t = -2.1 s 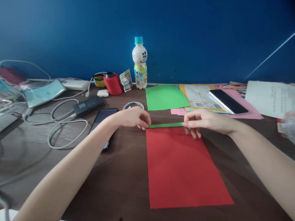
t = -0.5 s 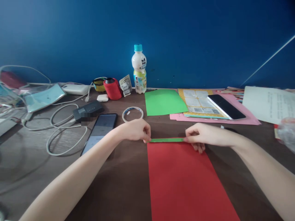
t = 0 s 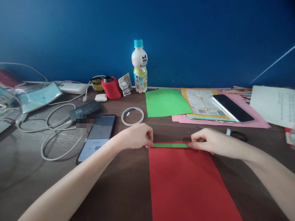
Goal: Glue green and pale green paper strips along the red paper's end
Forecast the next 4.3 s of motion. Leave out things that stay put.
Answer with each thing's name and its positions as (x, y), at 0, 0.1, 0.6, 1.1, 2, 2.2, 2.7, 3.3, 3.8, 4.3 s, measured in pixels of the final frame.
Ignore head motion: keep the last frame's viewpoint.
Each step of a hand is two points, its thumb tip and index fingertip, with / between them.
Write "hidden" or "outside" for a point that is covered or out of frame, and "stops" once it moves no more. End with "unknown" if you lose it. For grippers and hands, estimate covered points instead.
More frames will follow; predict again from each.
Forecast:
left hand: (151, 145)/(150, 146) (151, 145)/(149, 143) (151, 144)/(149, 144) (150, 143)/(149, 144) (151, 142)/(149, 144) (150, 142)/(149, 144) (150, 142)/(149, 144) (149, 142)/(148, 144) (148, 139)/(149, 142) (148, 136)/(149, 142)
right hand: (188, 145)/(205, 148) (186, 147)/(201, 149) (186, 145)/(200, 148) stops

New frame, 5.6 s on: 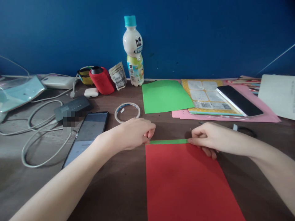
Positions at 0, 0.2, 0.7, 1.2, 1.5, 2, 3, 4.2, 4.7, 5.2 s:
narrow green paper strip: (171, 142) (170, 142) (170, 141) (177, 139) (177, 141) (188, 138) (185, 139) (186, 140) (184, 140) (178, 137)
left hand: (144, 138)/(147, 140) (143, 136)/(147, 141) (144, 136)/(147, 142) (168, 145)/(181, 136) (167, 145)/(177, 142) (172, 145)/(184, 140) (169, 146)/(182, 139) (170, 146)/(182, 142) (173, 148)/(184, 143) (144, 128)/(160, 118)
right hand: (188, 140)/(203, 148) (188, 140)/(203, 148) (189, 141)/(202, 148) (192, 139)/(204, 147) (190, 140)/(190, 147) (194, 137)/(209, 145) (198, 140)/(211, 146) (200, 141)/(220, 140) (202, 141)/(221, 142) (208, 140)/(221, 141)

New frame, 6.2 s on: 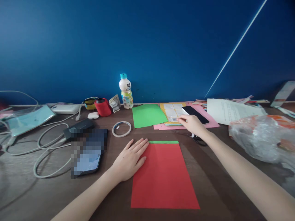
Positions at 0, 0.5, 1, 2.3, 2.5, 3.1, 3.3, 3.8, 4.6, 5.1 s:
right hand: (178, 120)/(177, 123) (177, 122)/(175, 125) (178, 121)/(172, 121) (178, 115)/(178, 116) (178, 116)/(178, 114) (177, 123)/(174, 120) (175, 122)/(174, 121) (177, 118)/(173, 119) (175, 116)/(170, 116) (175, 115)/(172, 116)

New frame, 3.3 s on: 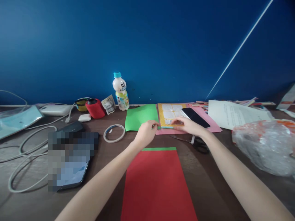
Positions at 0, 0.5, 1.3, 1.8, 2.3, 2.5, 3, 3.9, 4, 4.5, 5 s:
left hand: (156, 125)/(160, 127) (164, 128)/(163, 119) (164, 125)/(166, 115) (167, 118)/(167, 117) (165, 123)/(166, 117) (165, 124)/(167, 118) (165, 124)/(167, 118) (165, 124)/(163, 115) (165, 124)/(164, 119) (164, 123)/(164, 121) (164, 123)/(167, 118)
right hand: (174, 126)/(172, 125) (176, 122)/(171, 123) (174, 120)/(168, 119) (173, 119)/(170, 120) (173, 119)/(169, 120) (173, 119)/(169, 119) (173, 119)/(169, 118) (174, 120)/(166, 120) (173, 121)/(166, 120) (173, 120)/(166, 119) (175, 121)/(168, 121)

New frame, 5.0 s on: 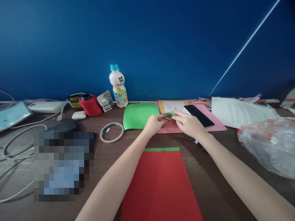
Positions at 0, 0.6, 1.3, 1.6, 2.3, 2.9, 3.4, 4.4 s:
left hand: (166, 121)/(169, 116) (168, 119)/(169, 118) (165, 121)/(168, 116) (165, 122)/(168, 116) (165, 123)/(165, 114) (165, 122)/(167, 115) (165, 117)/(169, 114) (170, 122)/(168, 125)
right hand: (177, 119)/(170, 119) (175, 120)/(169, 121) (171, 118)/(169, 120) (168, 119)/(168, 119) (171, 115)/(170, 119) (172, 117)/(171, 120) (173, 118)/(170, 120) (183, 121)/(168, 121)

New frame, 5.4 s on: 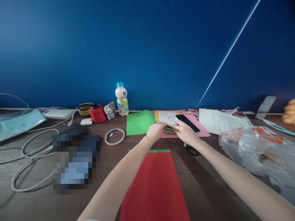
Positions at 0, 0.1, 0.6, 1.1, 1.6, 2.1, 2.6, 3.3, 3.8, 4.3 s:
pale green paper sheet: hidden hidden (170, 129) (171, 132) (172, 132) (210, 115) (152, 140) (154, 173) (153, 176) (152, 176)
left hand: (164, 130)/(167, 128) (163, 130)/(166, 130) (161, 130)/(167, 127) (161, 131)/(167, 128) (162, 131)/(167, 128) (156, 123)/(159, 124) (133, 123)/(142, 127) (135, 146)/(138, 145) (134, 147)/(137, 150) (135, 150)/(136, 150)
right hand: (174, 128)/(173, 132) (174, 129)/(173, 132) (177, 133)/(176, 136) (176, 137)/(174, 133) (180, 139)/(179, 143) (234, 107)/(237, 109) (165, 129)/(164, 130) (160, 144)/(159, 144) (159, 146)/(158, 149) (163, 147)/(157, 150)

